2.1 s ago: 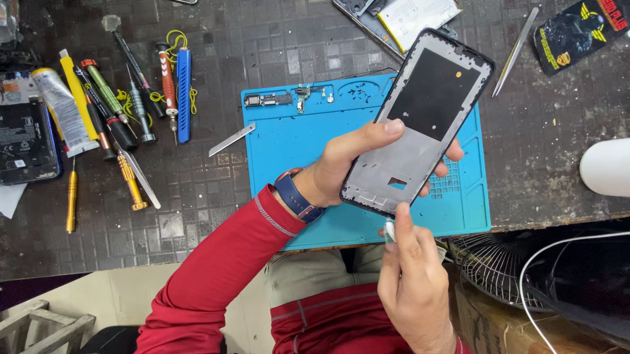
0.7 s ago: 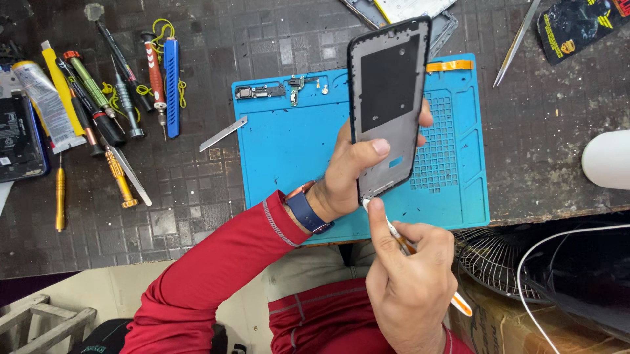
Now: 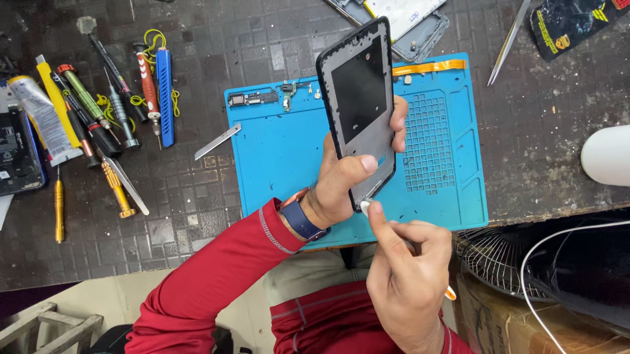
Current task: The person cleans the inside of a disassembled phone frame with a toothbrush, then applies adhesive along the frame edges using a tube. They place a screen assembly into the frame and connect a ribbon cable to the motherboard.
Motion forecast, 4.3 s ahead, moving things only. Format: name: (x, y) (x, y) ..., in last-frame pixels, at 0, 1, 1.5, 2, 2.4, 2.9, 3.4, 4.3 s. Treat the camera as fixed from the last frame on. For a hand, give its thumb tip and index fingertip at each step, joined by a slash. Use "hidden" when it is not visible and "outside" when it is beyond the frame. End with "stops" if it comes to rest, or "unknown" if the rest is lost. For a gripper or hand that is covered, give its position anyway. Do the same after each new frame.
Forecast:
phone frame with grey and black inner plate: (361, 113) (353, 113) (363, 114) (359, 110) (363, 113) (369, 114) (372, 113) (382, 118)
white and orange toothbrush: (406, 246) (411, 240) (398, 233) (390, 239) (394, 254) (397, 241) (388, 262) (437, 229)
left hand: (368, 163)/(395, 126) (344, 139)/(398, 111) (348, 142)/(407, 118) (323, 131)/(397, 112) (318, 121)/(402, 114) (322, 115)/(408, 118) (325, 114)/(406, 118) (335, 112)/(415, 117)
right hand: (387, 238)/(373, 208) (382, 221)/(394, 200) (393, 227)/(404, 180) (365, 224)/(363, 200) (385, 253)/(369, 221) (380, 231)/(376, 205) (366, 255)/(358, 231) (421, 214)/(422, 200)

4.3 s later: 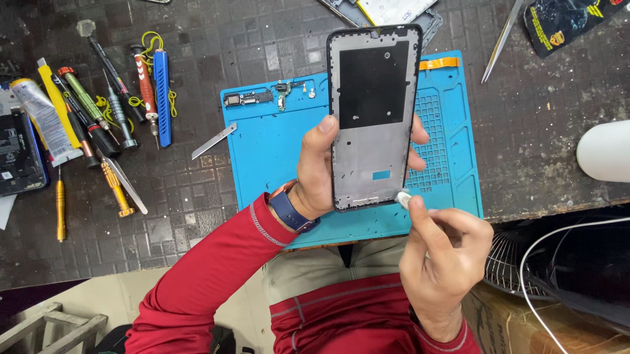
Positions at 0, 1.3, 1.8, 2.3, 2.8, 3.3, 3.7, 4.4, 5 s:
phone frame with grey and black inner plate: (373, 119) (386, 128) (384, 129) (386, 124) (382, 122) (397, 133) (409, 176) (416, 163) (381, 128)
white and orange toothbrush: (431, 228) (433, 241) (477, 263) (458, 235) (461, 228) (516, 214) outside outside outside
left hand: (327, 114)/(406, 118) (341, 107)/(417, 125) (338, 108)/(416, 125) (353, 106)/(417, 118) (350, 104)/(411, 120) (354, 106)/(425, 129) (389, 142)/(449, 175) (391, 207)/(451, 121) (342, 100)/(440, 119)
right hand: (417, 213)/(416, 199) (408, 222)/(402, 217) (436, 219)/(451, 215) (399, 218)/(401, 203) (405, 219)/(409, 208) (489, 173)/(494, 178) outside (540, 2)/outside (539, 3)/outside

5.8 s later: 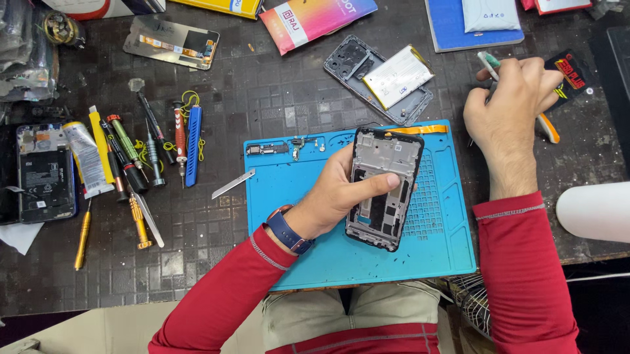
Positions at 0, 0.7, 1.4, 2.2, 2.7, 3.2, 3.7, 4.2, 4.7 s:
phone frame with grey and black inner plate: (384, 189) (347, 196) (362, 211) (382, 213) (393, 213) (393, 206) (372, 229) (357, 232) (354, 232)
white and orange toothbrush: (520, 98) (532, 103) (510, 107) (514, 112) stops
left hand: (394, 177)/(400, 151) (346, 138)/(401, 158) (370, 170)/(422, 185) (388, 185)/(395, 151) (403, 235)/(406, 161) (404, 230)/(402, 147) (366, 214)/(376, 187) (349, 216)/(360, 199) (343, 212)/(352, 204)
right hand: (493, 100)/(487, 91) (508, 87)/(520, 71) (476, 87)/(493, 75) (477, 87)/(494, 81) (473, 85)/(491, 80) (474, 84)/(492, 78) (475, 89)/(489, 82) (473, 91)/(487, 89) (473, 88)/(489, 84)

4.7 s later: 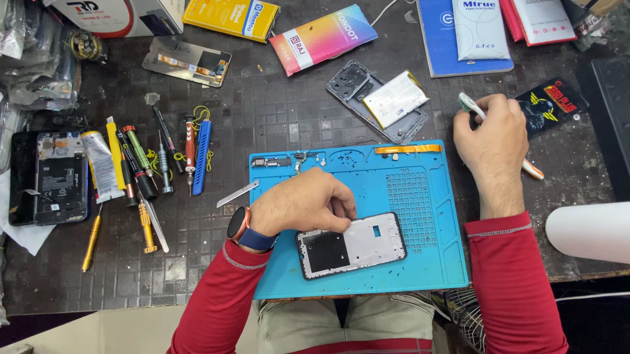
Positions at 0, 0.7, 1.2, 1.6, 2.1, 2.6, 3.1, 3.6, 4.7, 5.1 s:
yellow and silver adhesive tube: (102, 166) (102, 166) (102, 166) (102, 166) (97, 167) (35, 141) (245, 102) (388, 190) (396, 202) (387, 207)
left hand: (341, 225)/(349, 217) (333, 213)/(341, 205) (113, 113)/(93, 103) (137, 128)/(118, 132) (133, 126)/(115, 139) (64, 134)/(4, 113) (216, 107)/(209, 95) (367, 171)/(350, 150) (384, 251)/(403, 211) (376, 252)/(394, 220)
right hand: (464, 115)/(479, 112) (466, 124)/(472, 116) (458, 121)/(473, 114) (456, 124)/(471, 116) (455, 121)/(471, 112) (456, 122)/(478, 111) (404, 138)/(433, 106) (421, 173)/(393, 175) (429, 166)/(391, 175) (391, 172)/(403, 186)

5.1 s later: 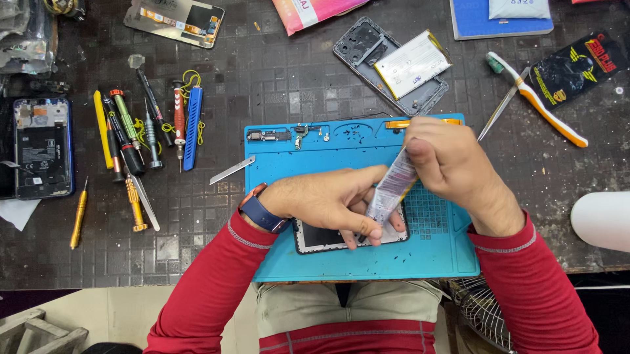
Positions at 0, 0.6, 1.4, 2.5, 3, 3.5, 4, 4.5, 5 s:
yellow and silver adhesive tube: (396, 184) (394, 190) (398, 180) (409, 193) (404, 189) (404, 179) (421, 152) (427, 151) (549, 93)
left hand: (380, 234)/(403, 196) (376, 236)/(408, 199) (372, 223)/(385, 202) (374, 231)/(378, 209) (379, 228)/(380, 206) (374, 222)/(377, 199) (371, 189)/(380, 186) (378, 189)/(385, 206) (363, 181)/(371, 193)
right hand: (404, 141)/(416, 157) (410, 143)/(402, 172) (409, 147)/(415, 177) (463, 168)/(415, 182) (437, 145)/(414, 168) (456, 156)/(411, 165) (457, 125)/(436, 149) (447, 124)/(409, 146) (595, 86)/(530, 122)

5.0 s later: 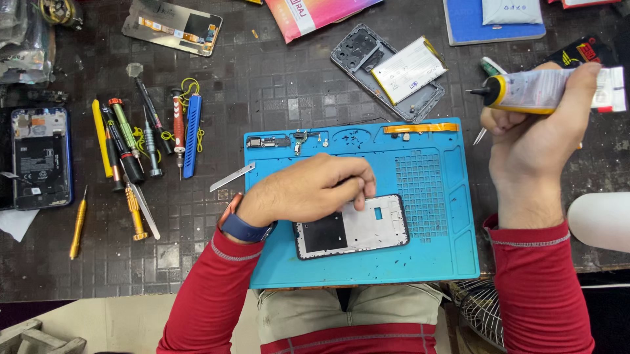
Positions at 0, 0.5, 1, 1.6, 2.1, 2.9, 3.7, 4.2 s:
phone frame with grey and black inner plate: (350, 226) (350, 226) (351, 228) (362, 210) (356, 217) (360, 222) stops
yellow and silver adhesive tube: (549, 90) (527, 95) (521, 101) (508, 97) (438, 238) (365, 243) (350, 250) (367, 250)
left hand: (364, 182)/(372, 193) (364, 175)/(352, 159) (358, 206)/(347, 197) (366, 187)/(357, 178) (365, 209)/(380, 185) (365, 213)/(379, 196) stops
right hand: (595, 83)/(531, 120) (571, 83)/(511, 122) (542, 87)/(499, 118) (525, 95)/(485, 77) (441, 241)/(417, 218) (363, 235)/(351, 230) (345, 240)/(339, 234) (365, 237)/(357, 232)

